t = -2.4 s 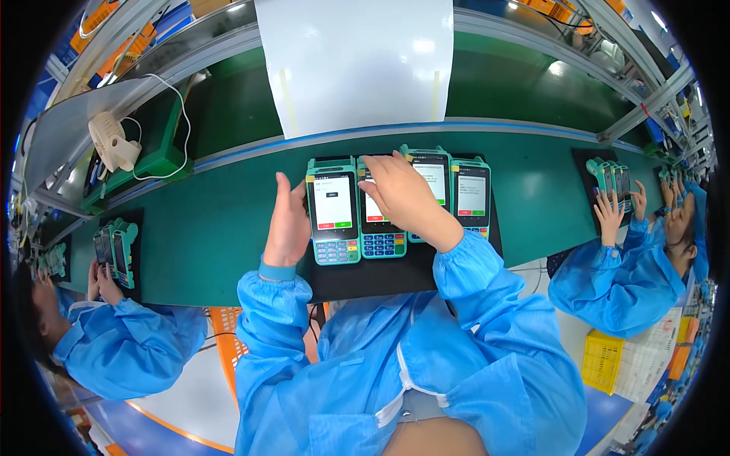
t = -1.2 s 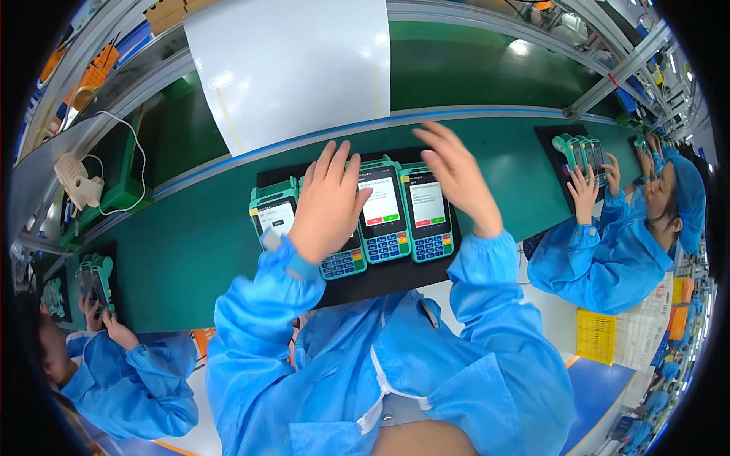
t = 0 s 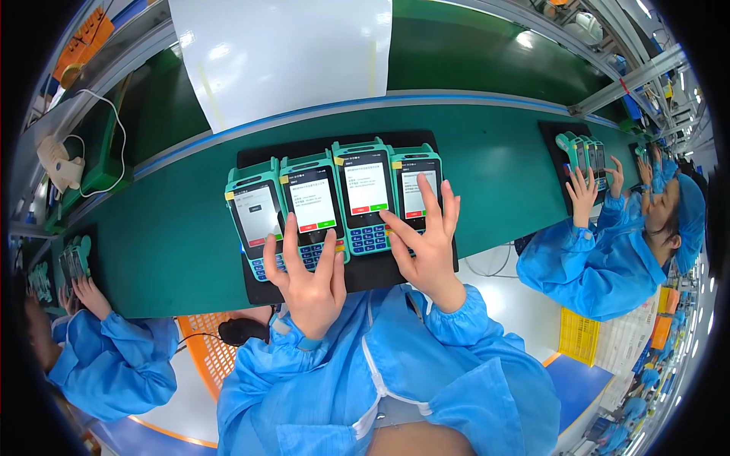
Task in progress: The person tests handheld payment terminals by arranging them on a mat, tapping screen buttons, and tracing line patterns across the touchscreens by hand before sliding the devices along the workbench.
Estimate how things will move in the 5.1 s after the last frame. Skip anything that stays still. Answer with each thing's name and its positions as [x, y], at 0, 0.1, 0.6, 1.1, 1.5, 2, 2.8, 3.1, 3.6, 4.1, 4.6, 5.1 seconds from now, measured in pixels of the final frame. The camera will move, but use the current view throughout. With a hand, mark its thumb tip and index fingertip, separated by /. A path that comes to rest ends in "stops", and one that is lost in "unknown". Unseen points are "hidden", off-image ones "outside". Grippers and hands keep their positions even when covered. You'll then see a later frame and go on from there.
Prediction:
teal payment terminal: [366, 196] [366, 196] [366, 196] [372, 211] [368, 206] stops
left hand: [330, 257]/[332, 239] [327, 255]/[328, 237] [325, 229]/[324, 204] [368, 173]/[359, 161] [389, 252]/[393, 235] [378, 248]/[384, 232] [336, 249]/[336, 230] [384, 201]/[386, 180] [351, 207]/[352, 187] [351, 259]/[356, 241] [384, 249]/[391, 232] [383, 202]/[381, 183]
right hand: [396, 234]/[384, 215] [392, 231]/[379, 212] [442, 219]/[447, 187] [441, 222]/[453, 186] [440, 209]/[452, 178] unknown

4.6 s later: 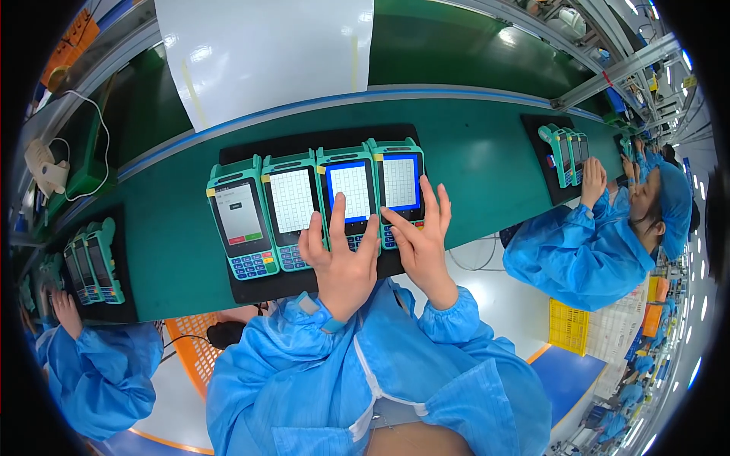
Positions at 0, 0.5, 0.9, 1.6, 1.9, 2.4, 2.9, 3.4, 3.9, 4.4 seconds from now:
left hand: [367, 243]/[373, 225] [363, 195]/[361, 175] [358, 235]/[359, 214] [350, 232]/[351, 213] [348, 196]/[347, 179] [345, 227]/[345, 209] [341, 238]/[340, 218] [362, 216]/[366, 198] [280, 241]/[281, 221] [195, 250]/[200, 248]
right hand: [396, 229]/[384, 213] [395, 189]/[382, 172] [409, 207]/[395, 195] [415, 214]/[402, 200] [413, 184]/[400, 169] [416, 203]/[403, 190] [423, 220]/[409, 206] [402, 207]/[388, 191] [378, 212]/[361, 196] [320, 219]/[304, 203]

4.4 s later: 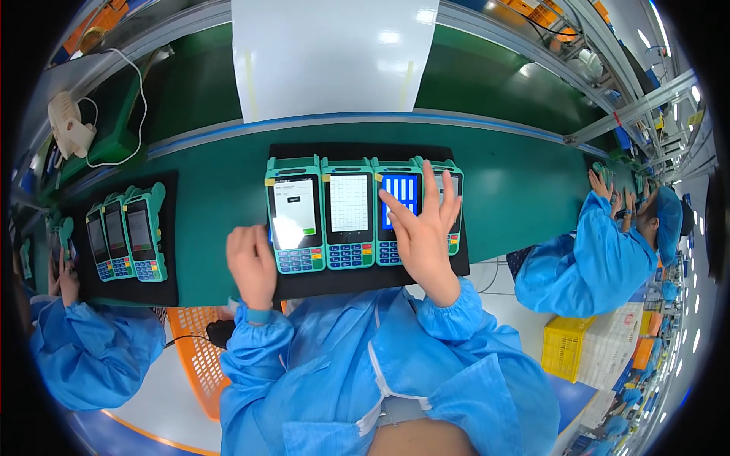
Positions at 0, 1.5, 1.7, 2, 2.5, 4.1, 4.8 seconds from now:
teal payment terminal: [98, 242] [98, 242] [98, 242] [98, 242] [98, 242] [98, 242] [137, 236]
teal payment terminal: [116, 237] [116, 237] [116, 237] [116, 237] [116, 237] [116, 237] [167, 219]
teal payment terminal: [144, 234] [144, 234] [144, 234] [144, 234] [144, 234] [144, 234] [206, 205]
black mat: [127, 241] [127, 241] [127, 241] [127, 241] [127, 241] [127, 241] [179, 222]
left hand: [257, 231]/[259, 231] [256, 241]/[258, 238] [255, 241]/[257, 239] [257, 238]/[259, 236] [259, 237]/[261, 235] [191, 284]/[172, 276] [218, 289]/[221, 266]
right hand: [393, 216]/[382, 200] [343, 229]/[325, 216] [347, 208]/[331, 195] [352, 249]/[335, 237] [358, 222]/[344, 210] [353, 220]/[339, 202] [476, 204]/[481, 213]

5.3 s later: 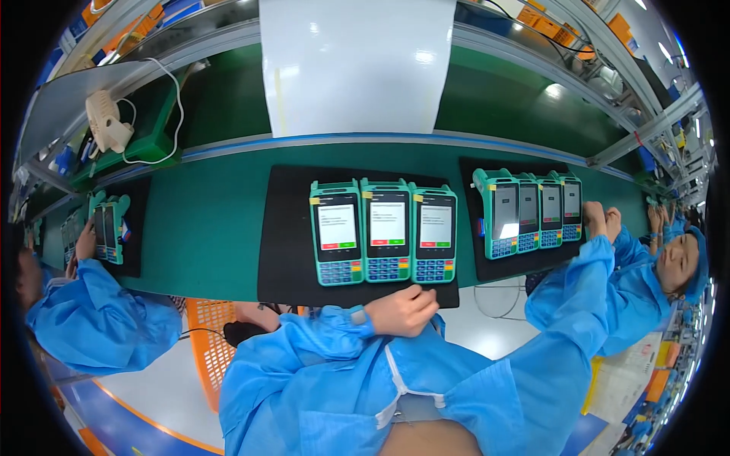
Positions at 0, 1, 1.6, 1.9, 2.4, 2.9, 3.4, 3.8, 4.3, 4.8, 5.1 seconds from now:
teal payment terminal: [502, 213] [471, 202] [471, 202] [471, 202] [471, 202] hidden hidden hidden hidden hidden hidden
teal payment terminal: [527, 212] [499, 199] [499, 199] [499, 199] [499, 199] hidden hidden hidden hidden hidden hidden
teal payment terminal: [550, 210] [474, 194] [474, 194] [474, 194] [474, 194] hidden hidden hidden hidden hidden hidden
teal payment terminal: [570, 206] [503, 192] [503, 192] [503, 192] [503, 192] hidden hidden hidden hidden hidden hidden
black mat: [525, 220] [547, 204] stops
teal payment terminal: [338, 233] [288, 240] stops
teal payment terminal: [387, 229] [334, 235] stops
teal payment terminal: [435, 233] [382, 237] [375, 236] [371, 236] [372, 237] [369, 238] [373, 236] [376, 235] [380, 231] [369, 235] [372, 237]
left hand: [419, 308]/[427, 298] [263, 259]/[262, 237] [326, 270]/[327, 255] [270, 277]/[268, 260] [282, 277]/[282, 261] [281, 277]/[280, 261] [282, 275]/[281, 260] [315, 271]/[316, 255] [336, 268]/[337, 251] [318, 271]/[319, 256] [280, 275]/[278, 260]
right hand: [575, 208]/[576, 212] [400, 234]/[402, 210] [384, 249]/[393, 211] [378, 252]/[388, 214] stops

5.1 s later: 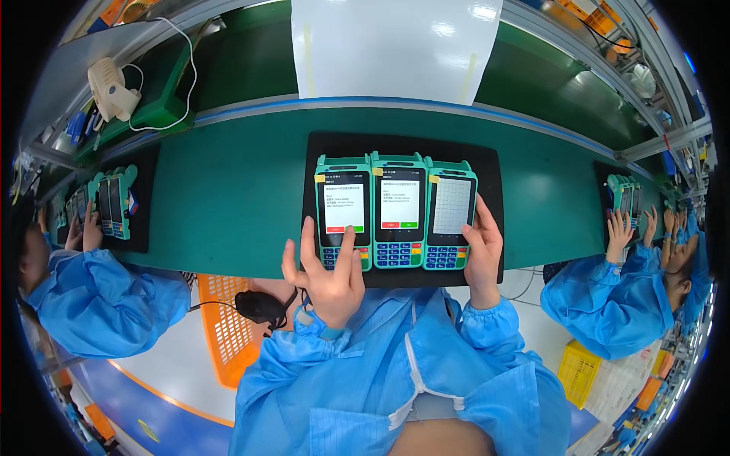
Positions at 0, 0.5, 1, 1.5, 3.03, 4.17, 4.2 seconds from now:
left hand: [350, 253]/[350, 236] [404, 212]/[409, 189] [392, 192]/[395, 173] [383, 245]/[392, 225] [413, 239]/[419, 219] [404, 223]/[409, 205] [402, 232]/[407, 215]
right hand: [464, 227]/[473, 193] [460, 208]/[453, 188] [489, 202]/[481, 185] [477, 247]/[469, 231] [458, 230]/[447, 215] [470, 234]/[456, 220] [470, 239]/[456, 225]

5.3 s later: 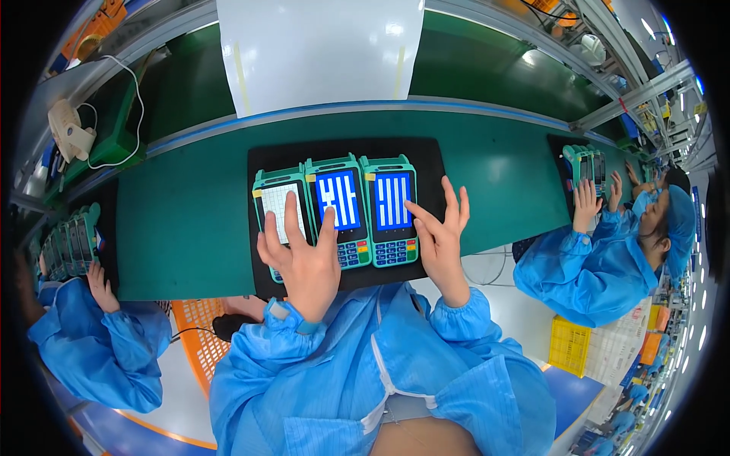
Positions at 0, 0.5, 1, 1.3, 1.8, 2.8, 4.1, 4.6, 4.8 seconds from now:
teal payment terminal: [282, 221] [282, 221] [284, 226] [310, 224] [245, 243] stops
teal payment terminal: [338, 210] [338, 210] [338, 214] [359, 210] [290, 233] stops
teal payment terminal: [392, 211] [392, 211] [393, 213] [393, 201] [284, 247] stops
black mat: [351, 215] [351, 215] [351, 217] [344, 222] [274, 245] stops
teal payment terminal: hidden [78, 252] [78, 252] [78, 252] [78, 252] [45, 290] [107, 253] [113, 249] [113, 249]
teal payment terminal: hidden [91, 251] [91, 251] [91, 251] [91, 251] [52, 284] [132, 247] [141, 242] [141, 242]
teal payment terminal: [87, 241] [87, 241] [87, 241] [87, 241] [87, 241] [62, 278] [143, 254] stops
black mat: [91, 239] [91, 239] [91, 239] [91, 239] [91, 239] [62, 277] [139, 253] stops
blue and white card: [99, 241] [99, 241] [99, 241] [99, 241] [99, 241] [72, 274] [162, 258] stops
left hand: [327, 237]/[331, 216] [316, 236]/[320, 214] [249, 237]/[247, 228] [259, 248]/[253, 230] [156, 289]/[142, 266] [117, 291]/[107, 295] [91, 267]/[90, 263] [91, 267]/[92, 260] [93, 266]/[93, 258]
right hand: [416, 224]/[404, 211] [419, 221]/[408, 205] [461, 216]/[457, 197] [386, 227]/[371, 210] [276, 253]/[265, 234] [231, 255]/[215, 236] [238, 289]/[216, 274] [202, 244]/[186, 232] [211, 253]/[196, 241]

